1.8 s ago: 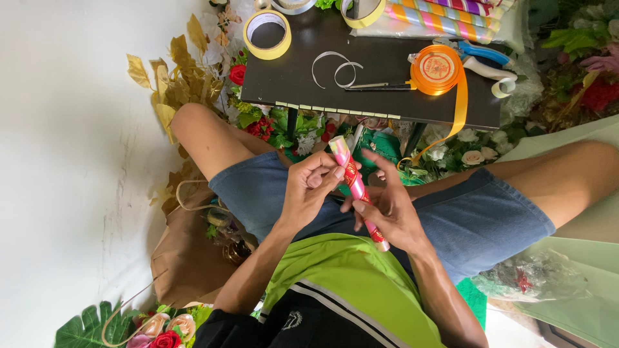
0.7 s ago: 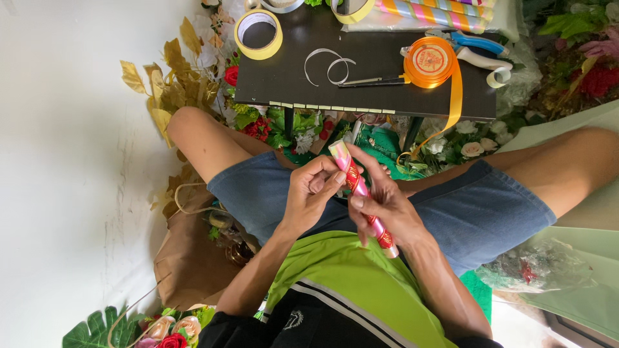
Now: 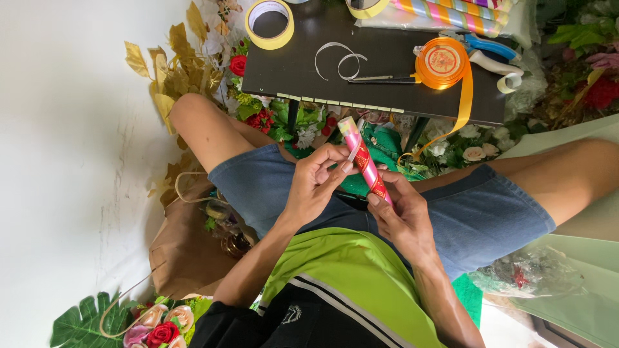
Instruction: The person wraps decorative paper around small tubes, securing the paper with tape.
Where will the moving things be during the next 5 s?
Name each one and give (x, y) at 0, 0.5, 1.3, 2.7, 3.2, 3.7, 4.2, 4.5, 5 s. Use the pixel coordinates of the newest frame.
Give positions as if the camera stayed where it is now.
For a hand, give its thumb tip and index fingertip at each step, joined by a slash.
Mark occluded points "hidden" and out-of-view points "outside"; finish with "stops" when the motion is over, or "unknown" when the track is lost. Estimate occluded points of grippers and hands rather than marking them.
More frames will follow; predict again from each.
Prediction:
small roll of thin silver ribbon: (352, 155) (351, 156) hidden (364, 160) (364, 161) (364, 162) hidden hidden hidden
left hand: (351, 163)/(353, 165) (350, 162)/(352, 166) (352, 161)/(352, 165) (361, 168)/(362, 171) (362, 167)/(363, 171) (365, 166)/(363, 172) (365, 166)/(363, 174) (360, 165)/(357, 172) (363, 163)/(363, 165)
right hand: (373, 195)/(371, 177) (374, 194)/(369, 179) (374, 196)/(360, 181) (367, 181)/(378, 138) (365, 185)/(374, 138) (368, 184)/(371, 138) (369, 185)/(369, 139) (362, 187)/(373, 138) (370, 181)/(369, 154)

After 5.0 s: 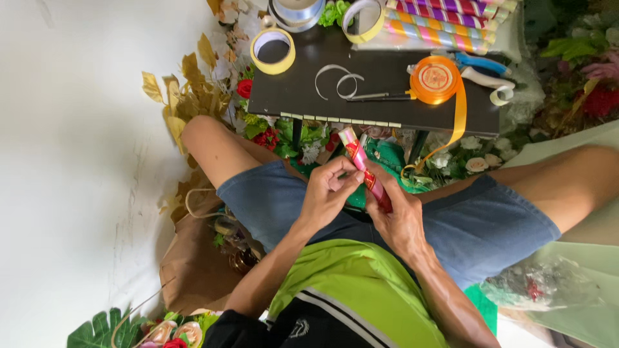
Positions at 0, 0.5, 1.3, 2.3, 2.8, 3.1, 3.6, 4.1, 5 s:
pink tube wrapped with red ribbon: (369, 178) (363, 182) (373, 138) (380, 134) (384, 133) (384, 134) (382, 140) (380, 140) (385, 156)
small roll of thin silver ribbon: hidden (354, 186) (358, 161) (374, 159) (376, 157) (376, 155) (375, 156) (373, 157) (397, 167)
left hand: (363, 176)/(363, 179) (357, 163)/(361, 156) (344, 142)/(346, 147) (348, 141)/(349, 152) (349, 140)/(351, 154) (350, 140)/(349, 157) (347, 147)/(354, 165) (345, 152)/(357, 169) (350, 163)/(362, 191)
right hand: (371, 194)/(368, 168) (378, 193)/(361, 176) (413, 177)/(423, 151) (382, 165)/(383, 172) (387, 164)/(387, 169) (388, 159)/(389, 167) (385, 159)/(390, 168) (382, 157)/(387, 167) (387, 166)/(390, 168)

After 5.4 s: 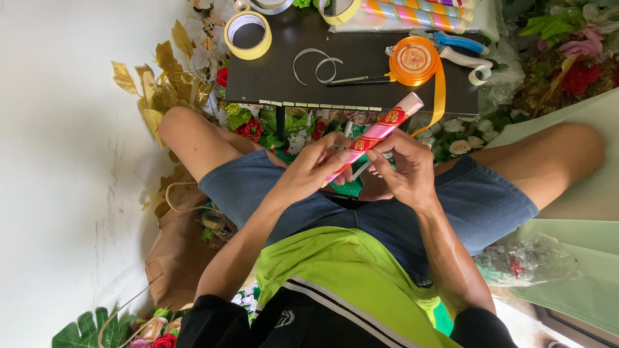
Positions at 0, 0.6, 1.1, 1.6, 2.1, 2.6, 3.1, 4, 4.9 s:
pink tube wrapped with red ribbon: (368, 141) (367, 138) (353, 139) (352, 144) (351, 148) (351, 151) (351, 153) (354, 163) (346, 161)
small roll of thin silver ribbon: (381, 156) (379, 164) (377, 149) (375, 151) (367, 153) (365, 153) (363, 152) (386, 156) (378, 151)
left hand: (351, 158)/(356, 146) (353, 149)/(367, 124) (339, 151)/(352, 131) (344, 161)/(355, 136) (347, 166)/(355, 145) (346, 164)/(355, 153) (345, 164)/(355, 156) (344, 167)/(361, 170) (343, 156)/(352, 166)
right hand: (365, 152)/(368, 156) (367, 151)/(368, 155) (378, 148)/(376, 150) (377, 150)/(376, 154) (374, 153)/(373, 155) (372, 152)/(370, 154) (369, 150)/(368, 152) (364, 157)/(369, 159) (386, 148)/(384, 145)

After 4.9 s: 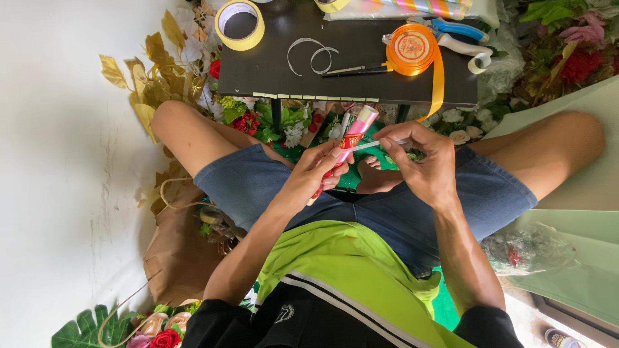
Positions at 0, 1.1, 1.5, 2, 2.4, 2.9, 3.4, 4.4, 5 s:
pink tube wrapped with red ribbon: (342, 155) (342, 164) (341, 167) (341, 168) (340, 171) (339, 172) (338, 174) (333, 177) (332, 180)
small roll of thin silver ribbon: (375, 144) (367, 147) stops
right hand: (383, 141)/(381, 138) (376, 143)/(375, 142) (370, 145)/(372, 144) (370, 145)/(371, 144) (364, 148)/(366, 148) (364, 150)/(365, 151) (358, 153)/(361, 154) (381, 145)/(379, 145) (376, 145)/(374, 146)

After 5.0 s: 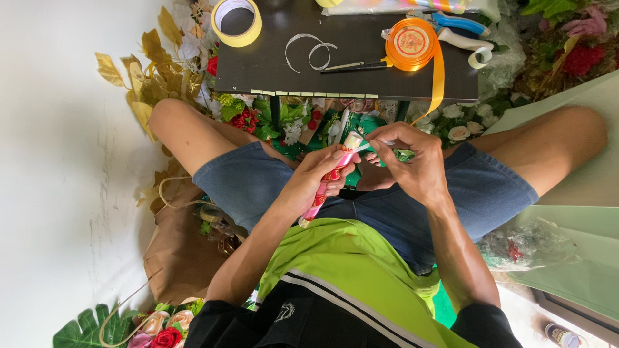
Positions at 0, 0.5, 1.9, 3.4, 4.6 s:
pink tube wrapped with red ribbon: (331, 178) (330, 180) (319, 151) (318, 179) (323, 163)
small roll of thin silver ribbon: (365, 146) (364, 147) (396, 83) (394, 70) (394, 70)
left hand: (342, 153)/(355, 157) (346, 155)/(357, 160) (325, 145)/(331, 152) (331, 148)/(346, 153) (335, 151)/(341, 162)
right hand: (375, 141)/(373, 143) (368, 145)/(366, 147) (388, 89)/(389, 78) (352, 132)/(356, 134) (347, 147)/(339, 138)

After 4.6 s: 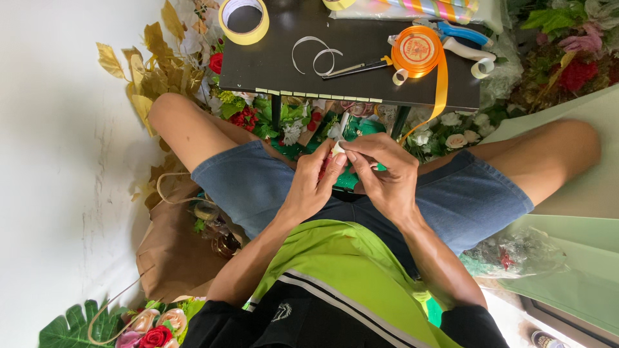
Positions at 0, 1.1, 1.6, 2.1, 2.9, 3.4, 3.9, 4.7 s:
pink tube wrapped with red ribbon: (329, 164) (320, 178) (320, 179) (324, 176) (324, 179) (321, 179) (323, 186) (329, 188)
small piece of masking tape: (375, 100) (375, 100) (376, 100) (336, 138) (331, 138) (331, 144) hidden hidden
left hand: (341, 154)/(346, 164) (326, 144)/(336, 158) (321, 141)/(335, 154) (327, 142)/(339, 155) (329, 143)/(341, 157) (326, 147)/(337, 161) (328, 150)/(339, 168) (334, 147)/(345, 161)
right hand: (354, 149)/(346, 140) (385, 103)/(381, 109) (380, 96)/(376, 101) (341, 139)/(338, 142) (335, 139)/(340, 140) (334, 138)/(336, 143) (347, 139)/(341, 129) (338, 142)/(342, 136)

